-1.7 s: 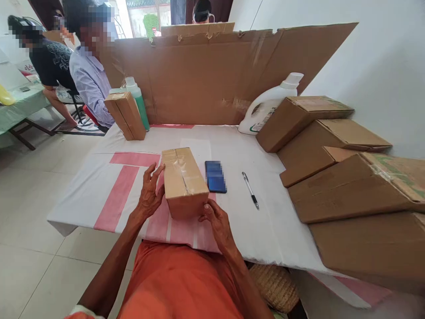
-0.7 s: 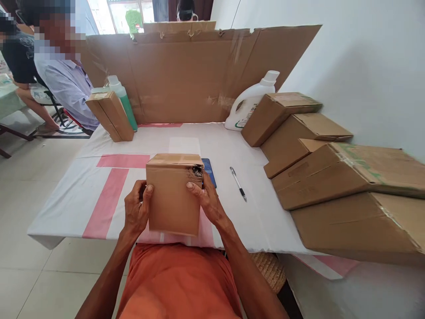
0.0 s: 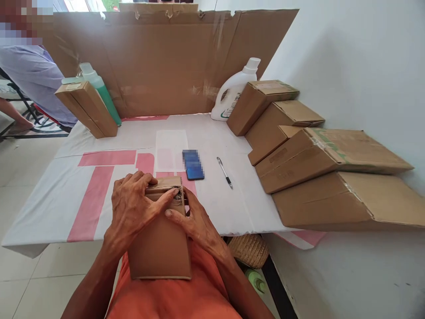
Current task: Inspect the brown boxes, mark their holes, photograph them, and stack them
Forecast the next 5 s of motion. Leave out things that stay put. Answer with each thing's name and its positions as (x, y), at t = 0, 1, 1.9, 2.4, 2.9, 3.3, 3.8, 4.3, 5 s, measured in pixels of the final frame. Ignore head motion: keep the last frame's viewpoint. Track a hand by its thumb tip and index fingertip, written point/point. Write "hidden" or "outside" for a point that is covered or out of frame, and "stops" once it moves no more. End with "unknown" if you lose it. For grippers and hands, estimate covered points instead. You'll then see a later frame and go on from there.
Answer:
brown box with torn corner hole: (161, 232) (163, 234) (164, 231) (162, 231) (162, 231) (162, 229) (163, 232) (161, 231) (152, 243)
black and clear pen: (225, 173) (225, 173) (215, 202) (215, 199) (234, 163) (218, 168) stops
smartphone: (193, 164) (193, 164) (193, 164) (193, 164) (193, 164) (193, 164) (192, 164) (189, 166) (184, 222)
left hand: (171, 188)/(157, 187) (171, 199)/(159, 190) (176, 203)/(160, 188) (174, 202)/(159, 189) (172, 201)/(156, 188) (171, 199)/(155, 188) (169, 199)/(154, 189) (168, 198)/(153, 188) (160, 202)/(158, 193)
right hand: (166, 210)/(170, 187) (197, 181)/(190, 181) (188, 194)/(188, 195) (186, 193)/(187, 199) (217, 166)/(215, 175) (217, 173)/(219, 177) (185, 178)/(199, 171) (189, 174)/(189, 173) (198, 241)/(177, 219)

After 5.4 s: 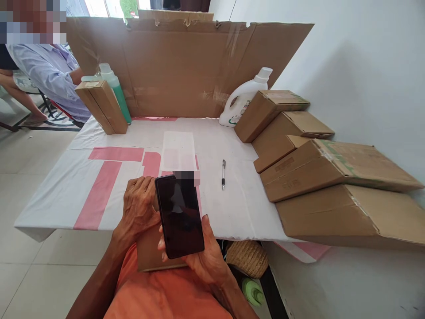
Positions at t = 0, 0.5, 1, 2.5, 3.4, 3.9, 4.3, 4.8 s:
brown box with torn corner hole: (150, 245) (151, 245) (165, 225) (143, 164) (264, 131) (256, 134) stops
narrow brown box with white label: (102, 107) (102, 107) (102, 107) (102, 107) (102, 107) (102, 107) (102, 107) (122, 115)
smartphone: (179, 215) (182, 214) (202, 173) stops
left hand: (163, 198)/(160, 198) (163, 196)/(162, 187) (174, 194)/(161, 183) (145, 186)/(139, 176) (252, 122)/(247, 128) (164, 125)/(158, 124) (72, 99)/(79, 106) (110, 139)/(123, 140)
right hand: (206, 211)/(165, 223) (206, 213)/(171, 223) (210, 169)/(209, 182) (163, 187)/(168, 172) (249, 154)/(249, 154) (204, 149)/(204, 149) (133, 134)/(133, 127) (136, 139)/(142, 130)

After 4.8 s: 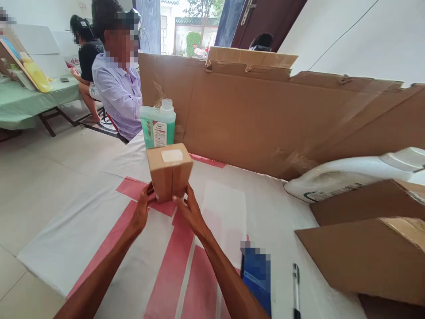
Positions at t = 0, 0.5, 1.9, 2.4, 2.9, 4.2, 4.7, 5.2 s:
narrow brown box with white label: (170, 172) outside hidden hidden hidden hidden hidden hidden
black and clear pen: (296, 292) (296, 292) (296, 292) (296, 292) (296, 292) outside hidden hidden
left hand: (143, 187)/(157, 182) (178, 311)/(174, 309) outside/(177, 269) outside/(187, 309) outside/(223, 308) outside outside unknown
right hand: (174, 193)/(182, 177) (239, 305)/(220, 286) outside/(247, 286) outside/(225, 264) outside/(237, 290) (296, 309)/outside outside outside

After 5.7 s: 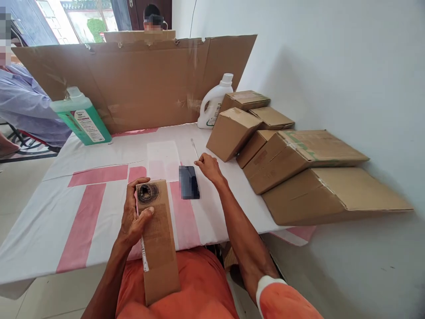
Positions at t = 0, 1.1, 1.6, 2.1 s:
narrow brown box with white label: (157, 241) (156, 244) (157, 258) (159, 274)
black and clear pen: (195, 151) (193, 168) stops
smartphone: (189, 182) (196, 204) (159, 218) (158, 219)
right hand: (196, 161)/(197, 163) (194, 210)/(195, 206) (186, 216)/(157, 213) (193, 206)/(160, 224)

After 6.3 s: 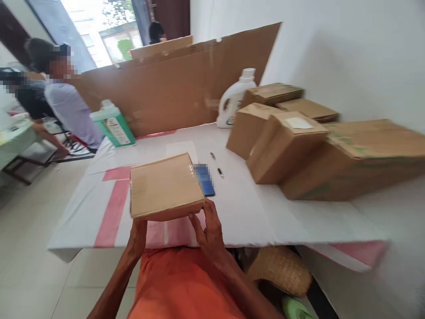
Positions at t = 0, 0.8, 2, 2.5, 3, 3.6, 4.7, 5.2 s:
wide brown box with corner hole: (166, 187) (157, 182) (169, 213) (159, 208) (159, 210) (162, 212) hidden (162, 220)
black and clear pen: (217, 165) (217, 165) (217, 165) (217, 165) (217, 165) (219, 173) (151, 196) (211, 140)
left hand: (143, 212)/(150, 198) (138, 202)/(136, 190) (148, 201)/(147, 184) (143, 183)/(147, 175) (143, 185)/(146, 177) (145, 198)/(147, 180) unknown
right hand: (195, 214)/(195, 198) (185, 189)/(179, 195) (160, 196)/(177, 169) (147, 178)/(161, 169) (196, 162)/(199, 164) (216, 165)/(220, 168) (156, 197)/(156, 202) (199, 140)/(200, 148)

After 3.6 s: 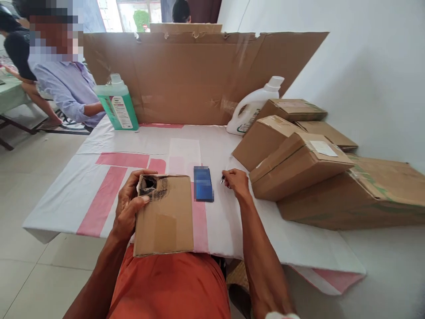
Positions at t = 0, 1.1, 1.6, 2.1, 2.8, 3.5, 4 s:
wide brown box with corner hole: (165, 215) hidden (165, 226) (163, 223) (161, 221) (134, 237) (139, 241)
black and clear pen: (224, 179) (172, 214) (249, 149) (233, 169) (221, 185) stops
smartphone: (203, 183) (203, 183) (203, 183) (203, 183) (205, 185) (191, 200) (168, 225)
right hand: (222, 169)/(226, 173) (163, 201)/(163, 207) (223, 143)/(219, 151) unknown

